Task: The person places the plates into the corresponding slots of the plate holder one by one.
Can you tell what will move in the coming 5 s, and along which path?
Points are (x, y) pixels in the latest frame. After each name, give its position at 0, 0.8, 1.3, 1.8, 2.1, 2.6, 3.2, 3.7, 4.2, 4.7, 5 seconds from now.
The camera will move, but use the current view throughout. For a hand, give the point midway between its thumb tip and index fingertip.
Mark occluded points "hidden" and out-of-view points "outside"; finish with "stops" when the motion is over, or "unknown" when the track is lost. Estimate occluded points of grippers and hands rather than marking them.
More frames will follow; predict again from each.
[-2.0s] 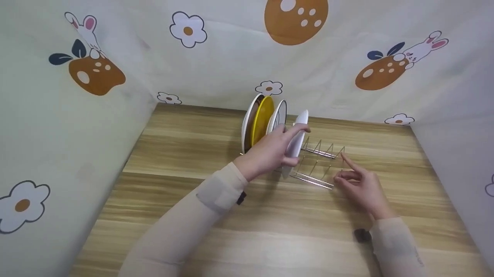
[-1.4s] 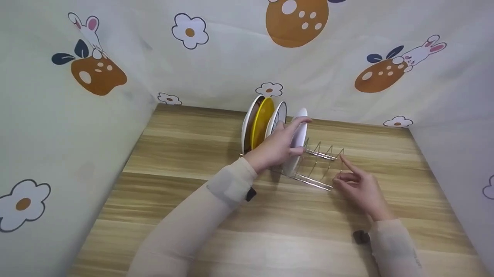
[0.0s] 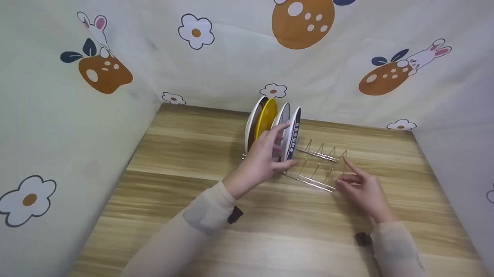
left hand: (290, 146) (249, 157) (232, 153) (228, 146) (231, 146) (239, 146) (244, 145) (243, 144) (241, 144) (239, 141) (239, 140)
right hand: (338, 173) (338, 172) (346, 171) (353, 166) (354, 164) (351, 156) (345, 156) (344, 156) (341, 160) (338, 167) (338, 169)

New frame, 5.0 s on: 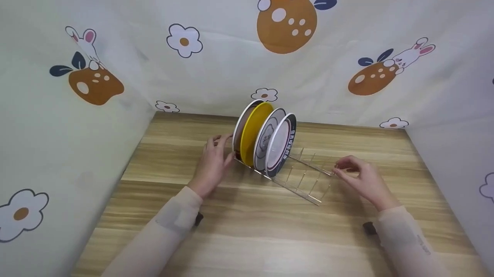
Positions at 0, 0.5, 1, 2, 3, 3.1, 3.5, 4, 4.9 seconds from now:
metal wire plate rack: (288, 172) (287, 172) (287, 173) (284, 174) (283, 177) (282, 177) (281, 178) (280, 179) (279, 182)
left hand: (231, 145) (231, 143) (232, 141) (232, 138) (232, 135) (232, 135) (232, 132) (235, 131) (239, 129)
right hand: (331, 170) (332, 175) (332, 180) (329, 188) (327, 198) (327, 198) (323, 202) (321, 207) (313, 217)

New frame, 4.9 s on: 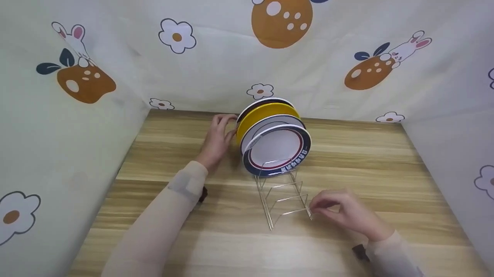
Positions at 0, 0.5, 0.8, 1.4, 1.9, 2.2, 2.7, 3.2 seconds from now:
left hand: (235, 126) (235, 126) (237, 124) (239, 123) (238, 125) (235, 127) (231, 131) (221, 140)
right hand: (310, 213) (304, 217) (300, 218) (295, 221) (295, 221) (294, 215) (294, 214) (303, 202)

